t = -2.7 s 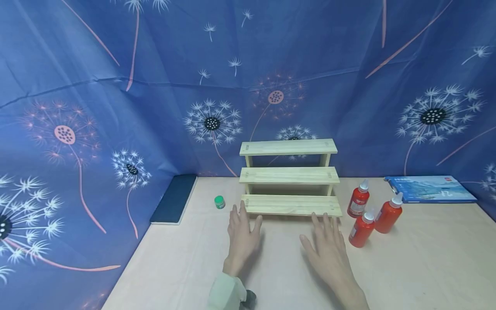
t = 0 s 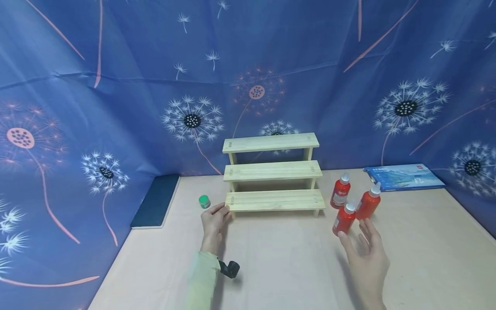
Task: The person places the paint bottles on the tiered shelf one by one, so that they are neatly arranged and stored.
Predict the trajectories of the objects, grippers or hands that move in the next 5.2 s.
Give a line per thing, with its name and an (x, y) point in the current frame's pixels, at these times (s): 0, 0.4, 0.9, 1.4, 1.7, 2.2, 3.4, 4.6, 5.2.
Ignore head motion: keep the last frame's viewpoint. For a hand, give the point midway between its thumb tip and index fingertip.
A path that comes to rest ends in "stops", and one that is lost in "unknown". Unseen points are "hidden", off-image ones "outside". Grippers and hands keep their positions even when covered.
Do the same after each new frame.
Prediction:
red paint bottle: (344, 220) (344, 220) (344, 220) (345, 221) (343, 220) (334, 207) (318, 169) (305, 139) (300, 129)
right hand: (362, 226) (365, 221) (357, 217) (355, 218) (353, 217) (344, 204) (325, 162) (311, 132) (306, 122)

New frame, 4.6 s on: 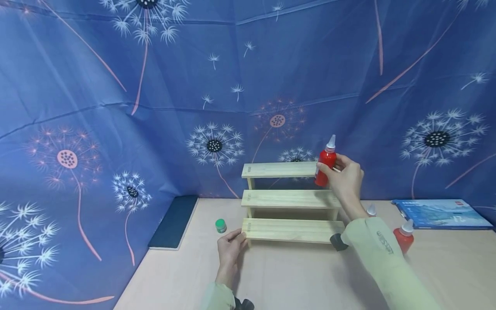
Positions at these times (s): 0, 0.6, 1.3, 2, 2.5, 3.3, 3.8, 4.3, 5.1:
red paint bottle: (325, 164) (320, 154) (316, 151) stops
right hand: (332, 157) (327, 148) (322, 144) (319, 145) (321, 144) (334, 161) (345, 182) (362, 208) (395, 241)

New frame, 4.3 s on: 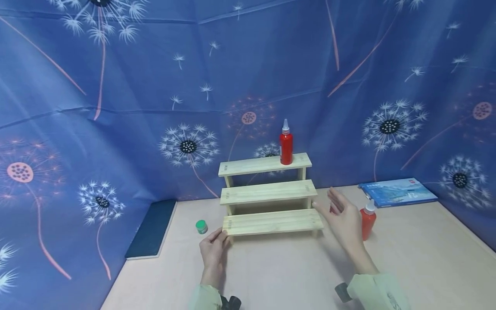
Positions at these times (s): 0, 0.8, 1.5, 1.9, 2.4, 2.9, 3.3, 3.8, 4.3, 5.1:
orange-red paint bottle: (367, 220) (367, 220) (367, 220) (365, 221) (365, 221) (363, 229) (352, 226) (333, 217) (312, 210) (295, 184)
right hand: (330, 195) (360, 222) (384, 223) (378, 219) (374, 220) (375, 227) (361, 222) (339, 216) (318, 207) (298, 181)

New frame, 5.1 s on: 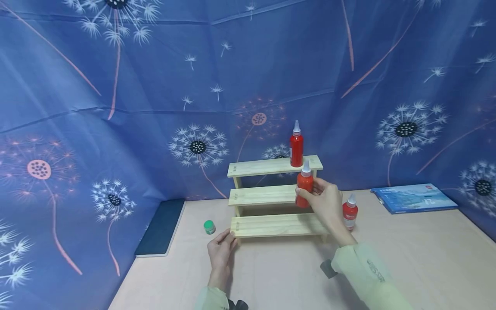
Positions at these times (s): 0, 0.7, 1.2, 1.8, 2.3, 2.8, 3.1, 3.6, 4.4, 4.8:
orange-red paint bottle: (305, 187) (295, 171) (288, 163) (282, 155) (277, 152) (274, 151) stops
right hand: (308, 183) (297, 167) (291, 158) (284, 150) (279, 147) (276, 146) (277, 146) (276, 147) (281, 156) (294, 176)

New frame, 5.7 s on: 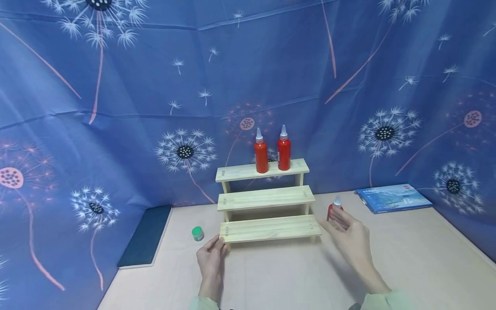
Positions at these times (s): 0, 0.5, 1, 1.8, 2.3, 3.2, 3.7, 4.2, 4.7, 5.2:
red paint bottle: (334, 212) (334, 212) (334, 212) (333, 213) (331, 209) (314, 202) (296, 197) (278, 192) (265, 188) (254, 180)
right hand: (332, 213) (351, 219) (348, 216) (341, 212) (339, 207) (323, 197) (306, 191) (286, 186) (273, 181) (260, 173)

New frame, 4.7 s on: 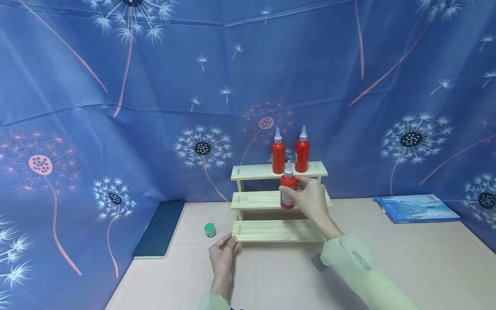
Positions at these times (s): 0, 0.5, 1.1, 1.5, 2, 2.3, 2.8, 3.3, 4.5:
red paint bottle: (288, 189) (277, 180) (268, 174) (260, 171) (257, 163) (255, 160) stops
right hand: (291, 182) (278, 174) (270, 167) (261, 164) (257, 156) (256, 154) (254, 151) (254, 152) (258, 152)

